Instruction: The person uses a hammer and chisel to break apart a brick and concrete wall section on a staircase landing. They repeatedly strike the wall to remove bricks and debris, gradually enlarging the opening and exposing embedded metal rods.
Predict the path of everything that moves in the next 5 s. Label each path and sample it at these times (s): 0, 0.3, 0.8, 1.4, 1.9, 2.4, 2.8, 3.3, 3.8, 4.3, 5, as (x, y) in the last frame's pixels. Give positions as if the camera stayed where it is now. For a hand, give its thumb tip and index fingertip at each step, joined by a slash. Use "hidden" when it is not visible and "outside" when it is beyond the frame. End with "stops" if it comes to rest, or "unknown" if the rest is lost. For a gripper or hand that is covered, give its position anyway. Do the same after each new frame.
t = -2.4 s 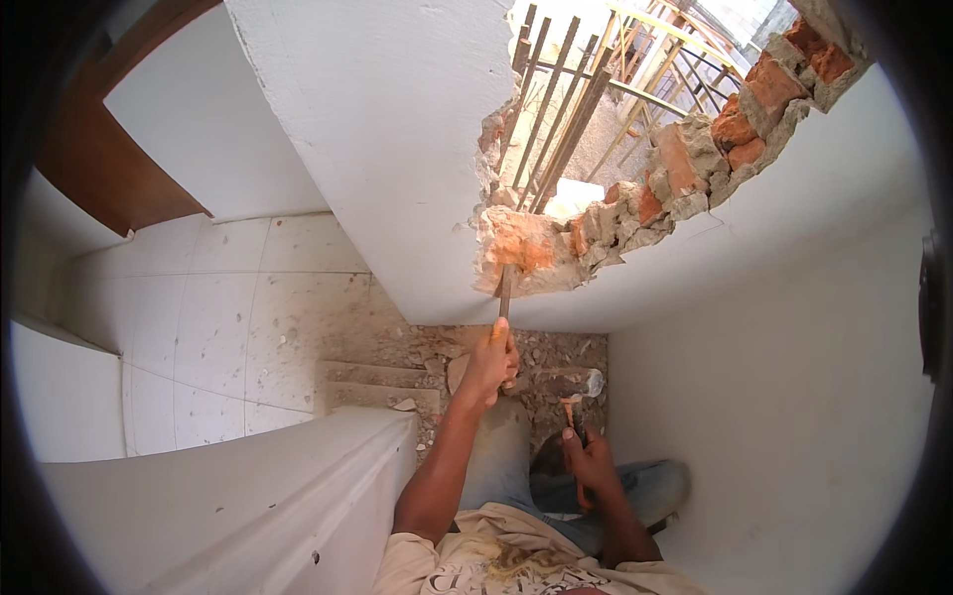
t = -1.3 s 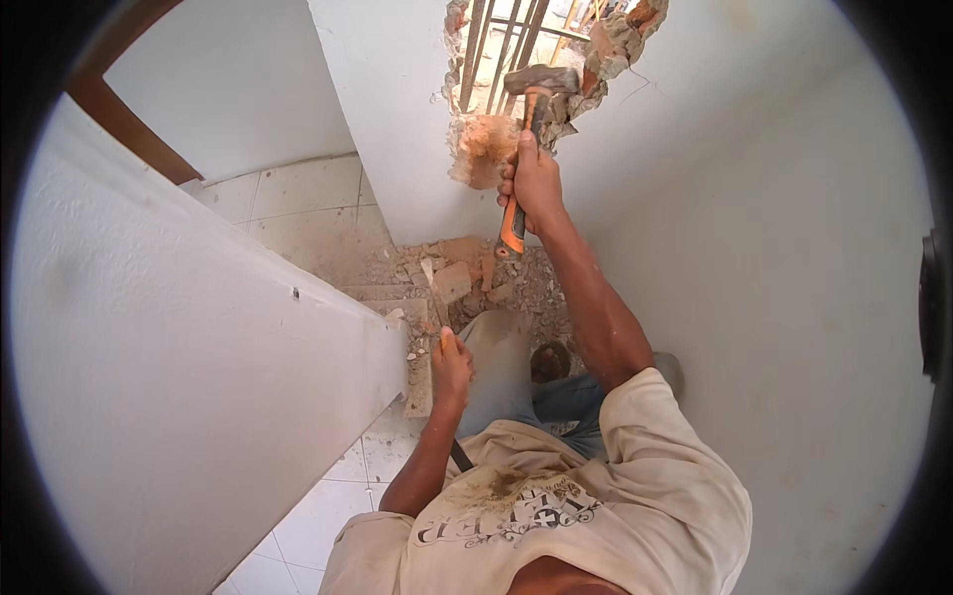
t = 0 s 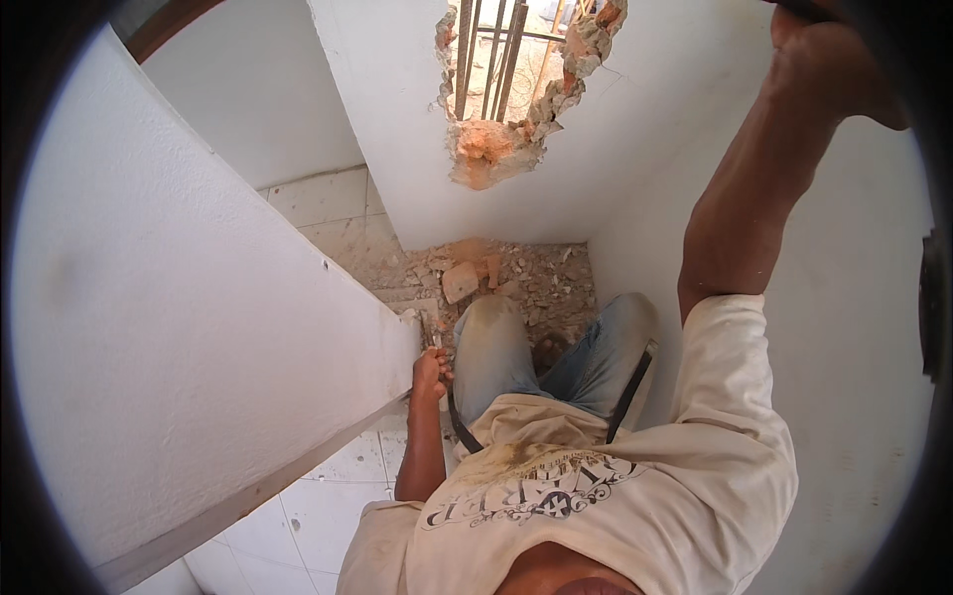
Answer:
sledge hammer with orange and black handle: (804, 7) (528, 130) (751, 109) hidden (526, 169) (513, 268) (491, 212) (507, 346) (490, 298) (509, 230) (487, 196)
left hand: (432, 347)/(443, 350) (432, 351)/(443, 355) (430, 347)/(443, 352) (433, 347)/(443, 351) (430, 348)/(442, 352) (428, 341)/(441, 350) (427, 352)/(441, 359) (428, 352)/(443, 361) (427, 360)/(441, 367) (431, 362)/(444, 371) (428, 351)/(438, 358)

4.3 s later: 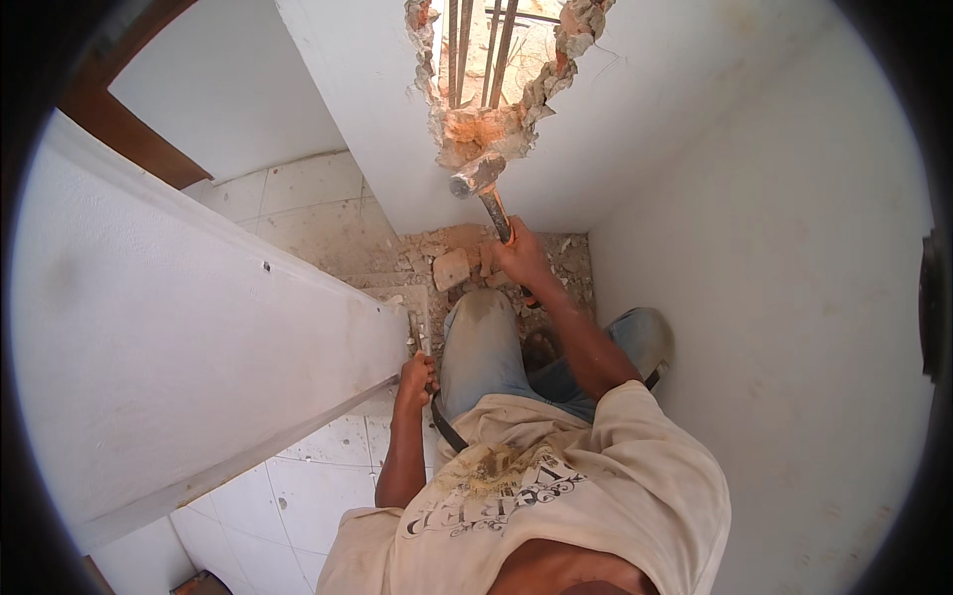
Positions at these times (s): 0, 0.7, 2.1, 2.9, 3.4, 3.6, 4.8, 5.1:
sledge hammer with orange and black handle: (497, 217) (473, 182) (476, 348) (519, 191) (485, 352) (494, 198) (506, 191) (458, 312)
flat steel chisel: (421, 348) (417, 335) (416, 334) (417, 333) (415, 333) (416, 331) (418, 334) (410, 317)
right hand: (495, 242)/(503, 239) (472, 204)/(483, 200) (488, 303)/(492, 286) (500, 232)/(514, 228) (481, 310)/(486, 291) (500, 211)/(510, 209) (507, 210)/(519, 207) (471, 303)/(479, 282)

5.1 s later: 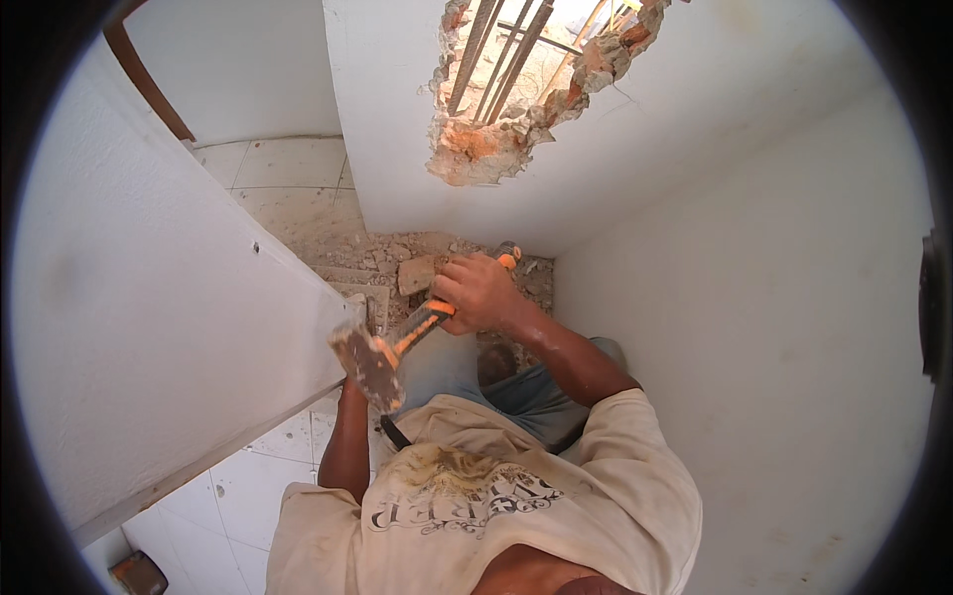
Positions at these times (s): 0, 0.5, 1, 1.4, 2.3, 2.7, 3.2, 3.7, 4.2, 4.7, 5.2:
sledge hammer with orange and black handle: (424, 320) (466, 224) (473, 203) (471, 300) (469, 327) (475, 230) (522, 289) (505, 293) (553, 352) (531, 418) (582, 418)
flat steel chisel: (369, 317) (376, 332) (373, 335) (373, 335) (373, 336) (372, 334) (372, 337) (389, 311) (499, 222) (501, 216) (520, 210)
left hand: (377, 336)/(387, 345) (375, 339)/(387, 349) (376, 339)/(385, 349) (372, 341)/(385, 352) (376, 343)/(386, 351) (377, 340)/(384, 349) (375, 346)/(382, 351) (396, 315)/(406, 330) (495, 212)/(507, 234) (508, 184)/(512, 201) (523, 186)/(520, 197)
right hand: (438, 312)/(450, 293) (464, 250)/(473, 248) (461, 241)/(472, 240) (467, 283)/(470, 270) (461, 273)/(474, 260) (469, 250)/(476, 246) (496, 238)/(499, 240) (498, 309)/(499, 304) (525, 362)/(526, 361) (512, 367)/(531, 349) (553, 376)/(562, 365)

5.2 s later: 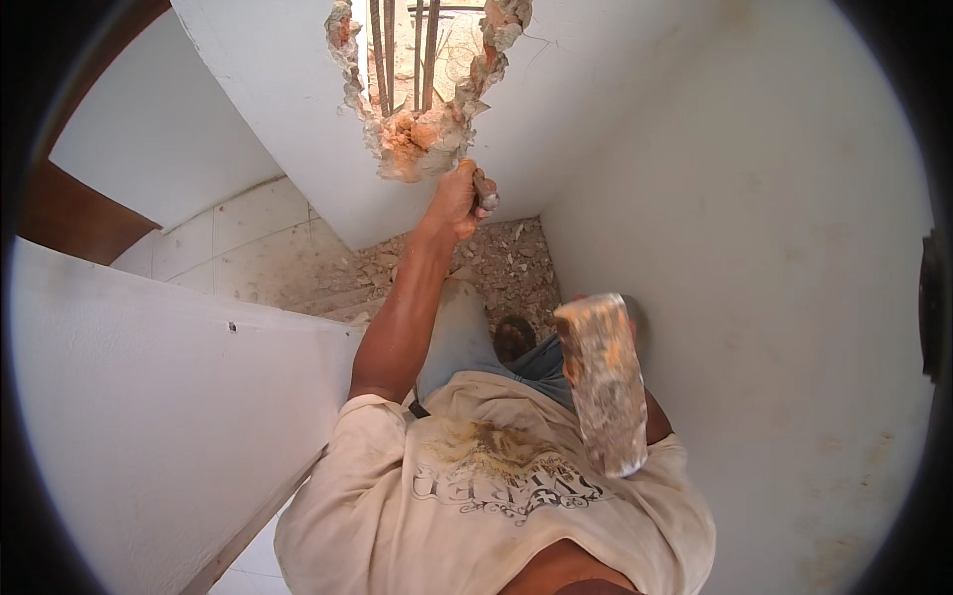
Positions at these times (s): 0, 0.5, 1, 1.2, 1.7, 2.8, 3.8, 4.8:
sledge hammer with orange and black handle: (599, 372) (529, 317) (528, 288) (570, 359) (545, 306) (540, 297) (524, 275) (536, 307)
right hand: (557, 340)/(564, 326) (512, 333)/(531, 306) (510, 306)/(534, 293) (532, 361)/(551, 332) (522, 322)/(548, 305) (518, 320)/(547, 301) (518, 295)/(536, 284) (518, 312)/(544, 298)

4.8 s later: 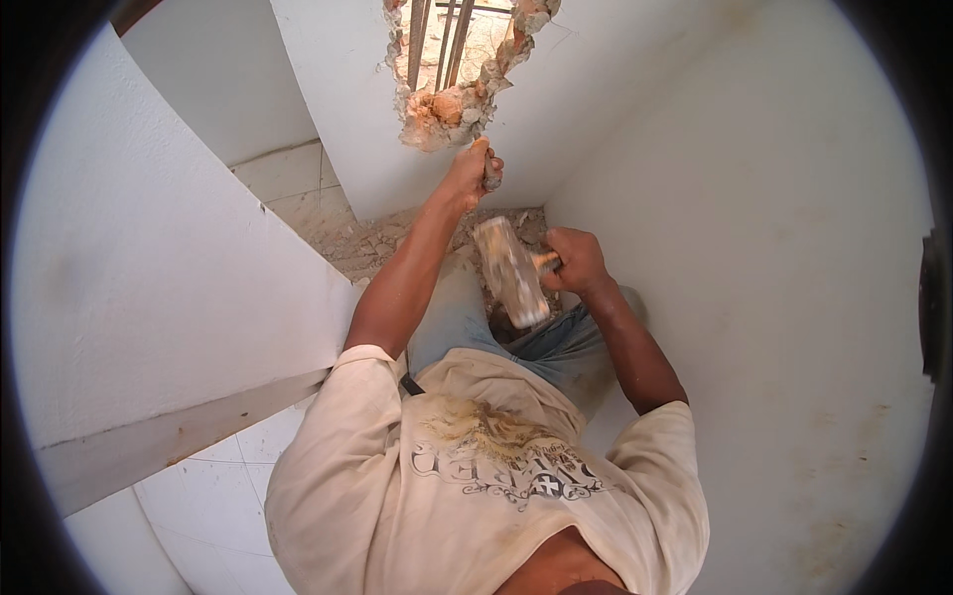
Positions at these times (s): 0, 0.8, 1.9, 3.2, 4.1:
sledge hammer with orange and black handle: (542, 265) (540, 252) (544, 234) (530, 327) (522, 224)
right hand: (525, 268)/(550, 257) (527, 270)/(548, 249) (524, 260)/(549, 251) (518, 315)/(535, 279) (515, 238)/(543, 233)

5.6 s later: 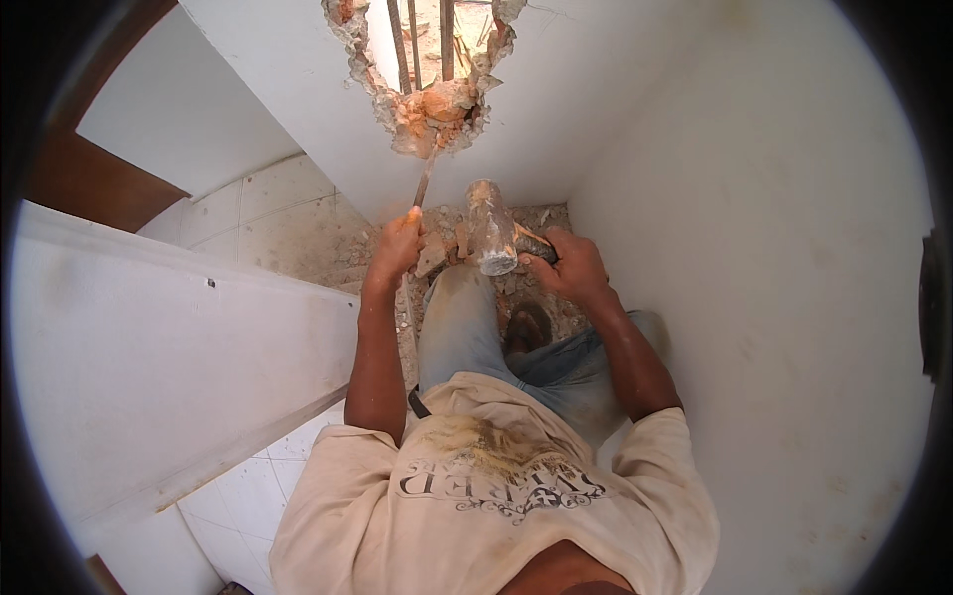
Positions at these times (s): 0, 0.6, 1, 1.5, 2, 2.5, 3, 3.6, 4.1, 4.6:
sledge hammer with orange and black handle: (533, 245) (451, 192) (448, 293) (495, 244) (481, 236) stops
flat steel chisel: (418, 201) (405, 312) (408, 293) (399, 299) (507, 249) (594, 232) (582, 237) (563, 248) (557, 251) (550, 252)
broken orange brick chunk: (447, 101) (447, 101) (447, 101) (447, 101) (447, 101) (447, 96) (435, 102) outside hidden hidden
left hand: (419, 209)/(424, 235) (403, 320)/(414, 338) (409, 298)/(419, 314) (403, 299)/(417, 311) (487, 262)/(483, 261) (450, 126)/(432, 91) (435, 127)/(426, 106) outside (442, 124)/(447, 99) (461, 123)/(442, 97)
right hand: (516, 263)/(540, 250) (441, 194)/(461, 207) (432, 263)/(443, 242) (486, 243)/(496, 257) (494, 224)/(477, 246) (575, 220)/(578, 249) (563, 233)/(564, 251) (545, 246)/(555, 261) (538, 249)/(547, 261) (533, 247)/(541, 257)

